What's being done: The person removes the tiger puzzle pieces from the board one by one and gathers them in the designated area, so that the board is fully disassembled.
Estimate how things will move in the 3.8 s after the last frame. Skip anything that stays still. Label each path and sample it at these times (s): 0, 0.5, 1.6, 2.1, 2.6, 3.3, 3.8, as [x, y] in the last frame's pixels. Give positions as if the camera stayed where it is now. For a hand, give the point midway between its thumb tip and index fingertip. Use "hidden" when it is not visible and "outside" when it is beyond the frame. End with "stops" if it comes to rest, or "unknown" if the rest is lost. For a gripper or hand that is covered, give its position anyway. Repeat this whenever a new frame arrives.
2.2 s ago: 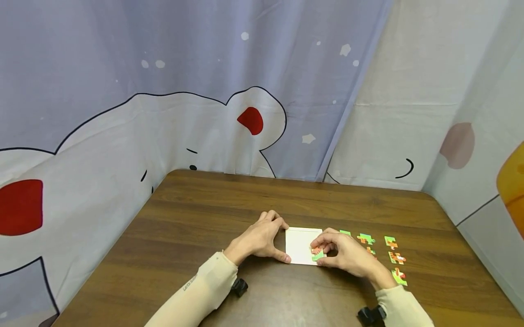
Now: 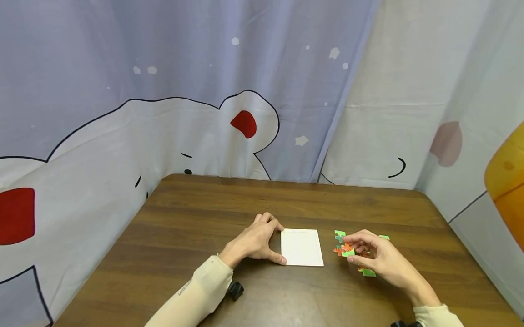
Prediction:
green and orange puzzle piece: [348, 250] [348, 262] [346, 266] stops
right hand: [341, 249] [340, 258] [339, 261] stops

